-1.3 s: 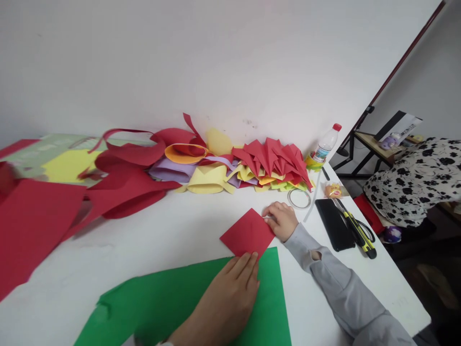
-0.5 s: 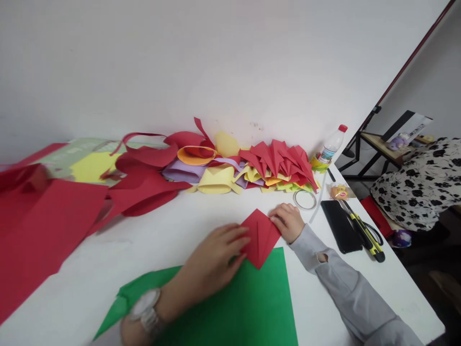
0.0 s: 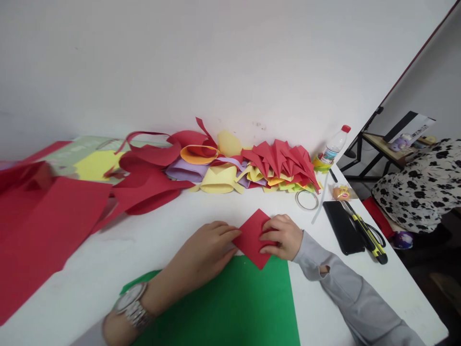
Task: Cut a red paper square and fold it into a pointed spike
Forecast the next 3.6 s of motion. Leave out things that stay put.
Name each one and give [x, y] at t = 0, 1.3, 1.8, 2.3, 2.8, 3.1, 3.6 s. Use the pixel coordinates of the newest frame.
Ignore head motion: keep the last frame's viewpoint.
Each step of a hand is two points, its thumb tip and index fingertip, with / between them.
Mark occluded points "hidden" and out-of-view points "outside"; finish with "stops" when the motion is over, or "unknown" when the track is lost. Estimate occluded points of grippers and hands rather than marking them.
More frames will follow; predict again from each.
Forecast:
left hand: [234, 246]/[242, 240] [251, 252]/[251, 251] [256, 254]/[254, 250] [255, 254]/[255, 249] [250, 247]/[253, 243] [243, 243]/[249, 252] [231, 227]/[247, 232]

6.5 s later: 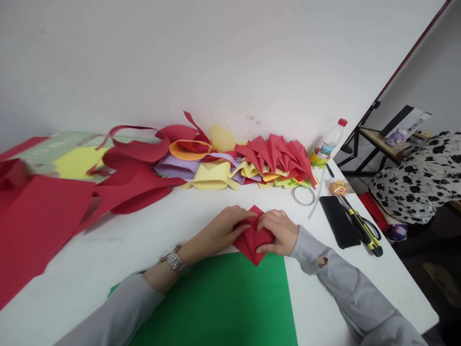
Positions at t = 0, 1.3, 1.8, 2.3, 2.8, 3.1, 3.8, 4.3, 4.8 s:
left hand: [247, 223]/[256, 222] [240, 222]/[246, 216] [243, 220]/[241, 225] stops
right hand: [253, 257]/[256, 232] [253, 257]/[250, 235] [253, 257]/[249, 227] [254, 256]/[252, 234] [255, 255]/[252, 235] [258, 247]/[252, 235] [254, 251]/[251, 236] [251, 260]/[251, 236] [251, 261]/[251, 236]

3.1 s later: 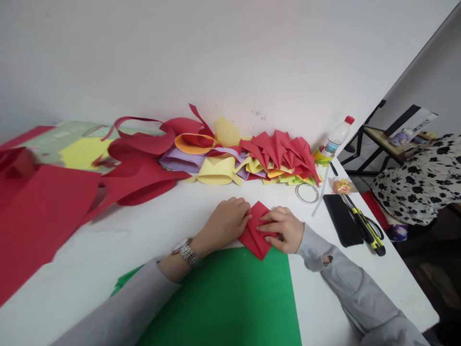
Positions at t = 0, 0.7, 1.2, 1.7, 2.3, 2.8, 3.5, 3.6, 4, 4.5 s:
left hand: [248, 215]/[245, 220] [248, 215]/[246, 220] [248, 215]/[246, 221] [248, 215]/[246, 221] [247, 214]/[246, 220] [237, 206]/[238, 213] [241, 241]/[248, 220] [241, 240]/[247, 216] [242, 238]/[248, 221] [245, 278]/[263, 245]
right hand: [261, 242]/[256, 230] [257, 247]/[255, 232] [255, 255]/[254, 231] [255, 256]/[255, 232] [255, 245]/[253, 232] [252, 245]/[255, 233] [252, 244]/[254, 233] [253, 244]/[254, 234] [253, 242]/[253, 233] [255, 238]/[255, 235]

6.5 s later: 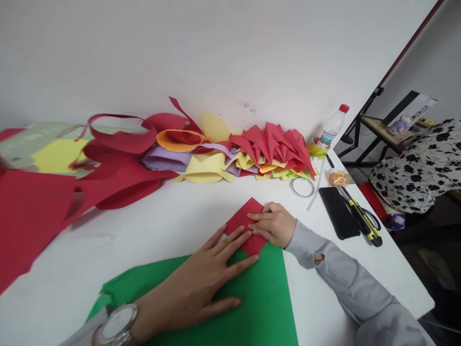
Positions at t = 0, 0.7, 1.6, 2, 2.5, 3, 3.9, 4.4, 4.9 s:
left hand: [238, 299]/[261, 256] [238, 298]/[259, 252] [229, 298]/[257, 262] [246, 293]/[259, 244] [237, 288]/[258, 249] [239, 278]/[254, 236] [242, 276]/[256, 234] [245, 295]/[262, 244] [240, 305]/[263, 262]

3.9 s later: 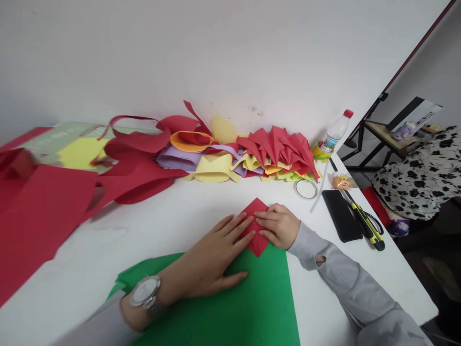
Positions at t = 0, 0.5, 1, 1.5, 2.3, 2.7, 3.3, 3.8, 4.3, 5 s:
left hand: [246, 273]/[260, 234] [249, 291]/[266, 243] [243, 301]/[267, 260] [241, 273]/[258, 244] [245, 264]/[260, 235] [247, 253]/[260, 236] [245, 281]/[265, 258] [242, 245]/[252, 228] [230, 226]/[248, 219] [242, 229]/[243, 234]
right hand: [257, 233]/[252, 223] [257, 233]/[253, 223] [255, 236]/[253, 223] [256, 235]/[253, 223] [257, 233]/[253, 223] [261, 227]/[255, 224] [259, 226]/[257, 224] [257, 230]/[255, 225] [247, 243]/[253, 224] [252, 236]/[247, 234]

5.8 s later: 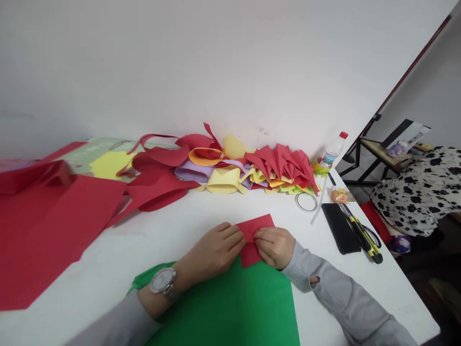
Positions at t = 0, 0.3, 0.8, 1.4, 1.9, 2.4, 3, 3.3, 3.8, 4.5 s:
folded red paper square: [254, 240] [252, 242] [248, 242] [243, 234] [246, 244] [249, 243] [253, 245] [253, 246] [253, 246] [252, 249]
left hand: [243, 244]/[243, 248] [239, 246]/[241, 250] [237, 245]/[240, 250] [227, 239]/[232, 239] [231, 239]/[244, 239] [251, 262]/[254, 245] [254, 263]/[257, 245] stops
right hand: [256, 246]/[251, 249] [257, 248]/[251, 248] [256, 247]/[252, 248] [269, 238]/[264, 238] [255, 259]/[254, 249] [253, 250]/[252, 240] [255, 228]/[255, 213] [254, 227]/[256, 212] [260, 220]/[254, 215] [256, 228]/[253, 227]

